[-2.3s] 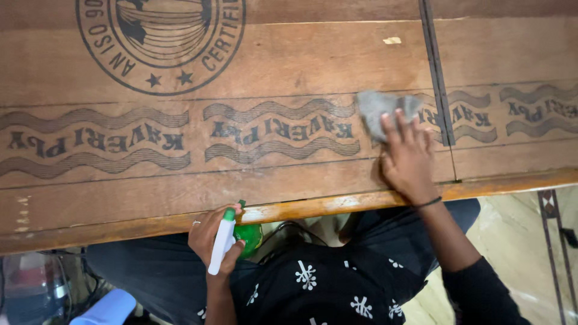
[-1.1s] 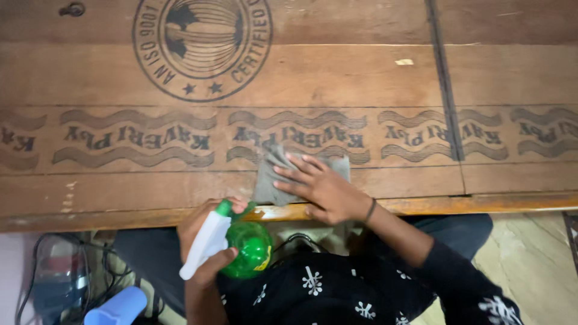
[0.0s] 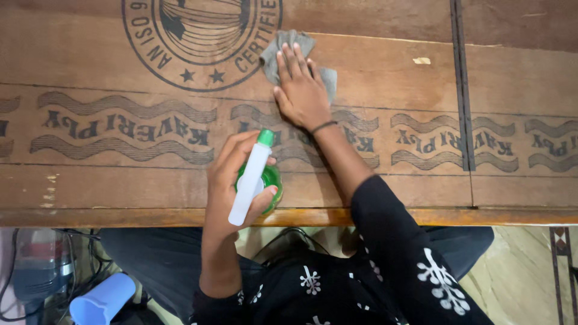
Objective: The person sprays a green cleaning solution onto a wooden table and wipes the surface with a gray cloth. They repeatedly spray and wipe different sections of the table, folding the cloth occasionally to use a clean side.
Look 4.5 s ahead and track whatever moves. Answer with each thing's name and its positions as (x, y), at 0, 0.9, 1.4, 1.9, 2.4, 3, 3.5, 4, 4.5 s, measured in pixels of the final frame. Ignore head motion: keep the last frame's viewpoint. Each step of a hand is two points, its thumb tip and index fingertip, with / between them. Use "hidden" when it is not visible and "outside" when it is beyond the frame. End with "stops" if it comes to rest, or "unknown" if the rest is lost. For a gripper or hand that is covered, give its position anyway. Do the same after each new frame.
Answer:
gray cloth: (296, 67) (368, 172) (446, 148) (246, 187) (182, 99) (266, 215) (265, 198) (197, 116) (310, 14)
green spray bottle: (256, 183) (242, 186) (186, 199) (144, 228) (150, 231) (143, 223) (137, 225) (138, 222) (133, 225)
left hand: (276, 189)/(265, 137) (254, 203)/(252, 160) (177, 220)/(196, 185) (143, 255)/(151, 219) (142, 259)/(154, 219) (128, 249)/(142, 210) (127, 252)/(141, 213) (127, 249)/(142, 210) (119, 251)/(136, 215)
right hand: (276, 90)/(281, 52) (363, 194)/(350, 157) (416, 165)/(434, 128) (272, 215)/(258, 169) (196, 117)/(184, 72) (302, 235)/(275, 194) (289, 231)/(270, 185) (221, 152)/(202, 109) (294, 32)/outside

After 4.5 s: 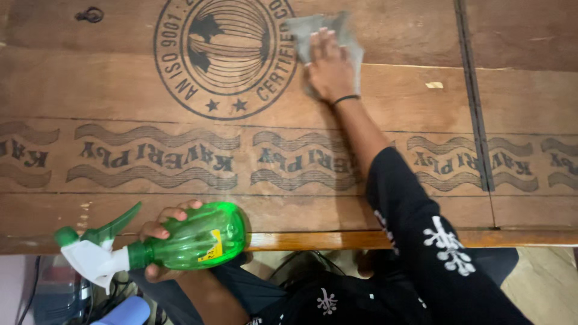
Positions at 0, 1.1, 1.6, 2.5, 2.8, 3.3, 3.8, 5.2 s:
gray cloth: (326, 50) (373, 167) (414, 213) (414, 213) (429, 196) (417, 186) (380, 239) (115, 226)
green spray bottle: (164, 244) (181, 250) (350, 254) (495, 177) (519, 181) (516, 179) (510, 165) (490, 162)
left hand: (152, 268)/(167, 235) (149, 251)/(164, 223) (314, 228)/(318, 191) (304, 225)/(320, 219) (342, 204)/(358, 184) (340, 180)/(338, 175) (313, 236)/(332, 198) (147, 230)/(124, 197)
right hand: (309, 63)/(316, 33) (338, 185)/(329, 149) (367, 197)/(359, 166) (468, 188)/(479, 136) (490, 190)/(517, 149) (491, 187)/(504, 148) (491, 176)/(508, 142) (494, 170)/(504, 138)

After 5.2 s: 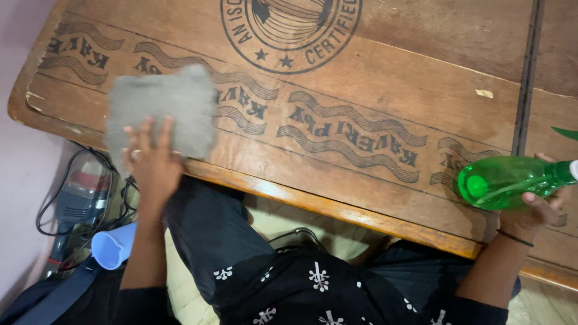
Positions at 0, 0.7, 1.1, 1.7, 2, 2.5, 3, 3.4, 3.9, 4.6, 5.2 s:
gray cloth: (161, 116) (351, 139) (329, 164) (147, 90) (289, 84) (354, 171) (378, 184) (414, 230) (417, 319) (342, 163) (336, 152)
green spray bottle: (522, 181) (531, 178) (527, 179) (519, 179) (525, 183) (528, 185) (520, 191) stops
left hand: (177, 155)/(168, 119) (356, 181)/(369, 142) (314, 218)/(337, 184) (184, 129)/(165, 92) (297, 132)/(305, 97) (312, 201)/(343, 182) (329, 168)/(333, 162) (361, 172)/(368, 162) (321, 198)/(342, 191) (310, 109)/(327, 99) (299, 102)/(318, 93)
right hand: (525, 193)/(543, 164) (525, 192)/(544, 164) (524, 194)/(546, 167) (521, 195)/(541, 169) (526, 196)/(542, 168) (519, 200)/(541, 168) (507, 212)/(568, 206) (366, 214)/(395, 194) (419, 211)/(422, 204) (397, 126)/(393, 120) (368, 115)/(371, 108)

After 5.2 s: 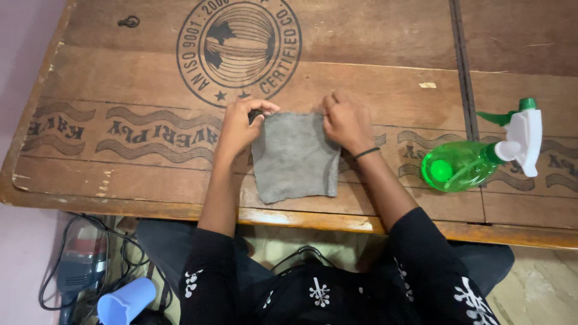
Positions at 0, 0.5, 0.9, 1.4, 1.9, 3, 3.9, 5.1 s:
gray cloth: (294, 155) (299, 163) (297, 169) (302, 169) (300, 168) (299, 168) (191, 166) (107, 172)
green spray bottle: (479, 159) (479, 159) (479, 159) (479, 159) (479, 159) (479, 159) (473, 145) (455, 147)
left hand: (260, 119)/(275, 107) (268, 167)/(288, 158) (261, 174)/(288, 167) (261, 184)/(291, 175) (260, 188)/(289, 177) (275, 198)/(293, 186) (212, 181)/(208, 145) (149, 177)/(124, 147)
right hand: (327, 115)/(329, 108) (346, 154)/(328, 148) (334, 186)/(315, 177) (351, 190)/(352, 181) (354, 187)/(346, 177) (361, 176)/(348, 170) (468, 157)/(498, 132) (459, 160)/(489, 133)

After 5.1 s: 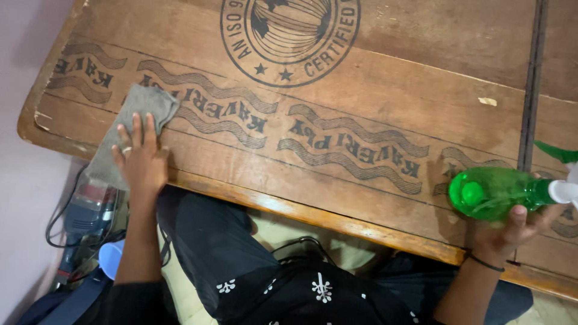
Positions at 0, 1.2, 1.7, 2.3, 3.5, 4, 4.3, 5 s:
gray cloth: (134, 135) (278, 167) (316, 120) (384, 213) (363, 138) (386, 192) (353, 193) (289, 126)
green spray bottle: (517, 191) (517, 200) (508, 197) (509, 201) (499, 198) stops
left hand: (174, 147)/(154, 113) (284, 197)/(302, 166) (328, 153)/(340, 118) (367, 258)/(402, 228) (363, 178)/(383, 143) (369, 235)/(404, 205) (337, 229)/(373, 201) (295, 165)/(311, 127)
right hand: (520, 209)/(562, 184) (516, 218)/(538, 186) (506, 216)/(525, 185) (508, 221)/(526, 188) (498, 216)/(515, 185) (499, 217)/(518, 186) (503, 219)/(520, 187) (496, 215)/(510, 184)

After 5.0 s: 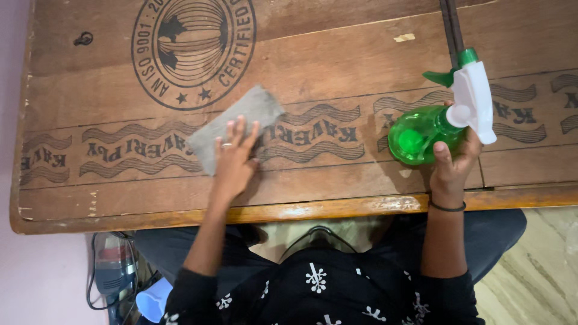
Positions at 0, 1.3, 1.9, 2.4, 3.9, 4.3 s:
gray cloth: (236, 129) (293, 171) (172, 168) (248, 125) (245, 118) (308, 124)
left hand: (257, 162)/(256, 122) (296, 213)/(312, 176) (190, 189)/(176, 154) (263, 159)/(259, 120) (275, 148)/(259, 111) (324, 162)/(324, 119)

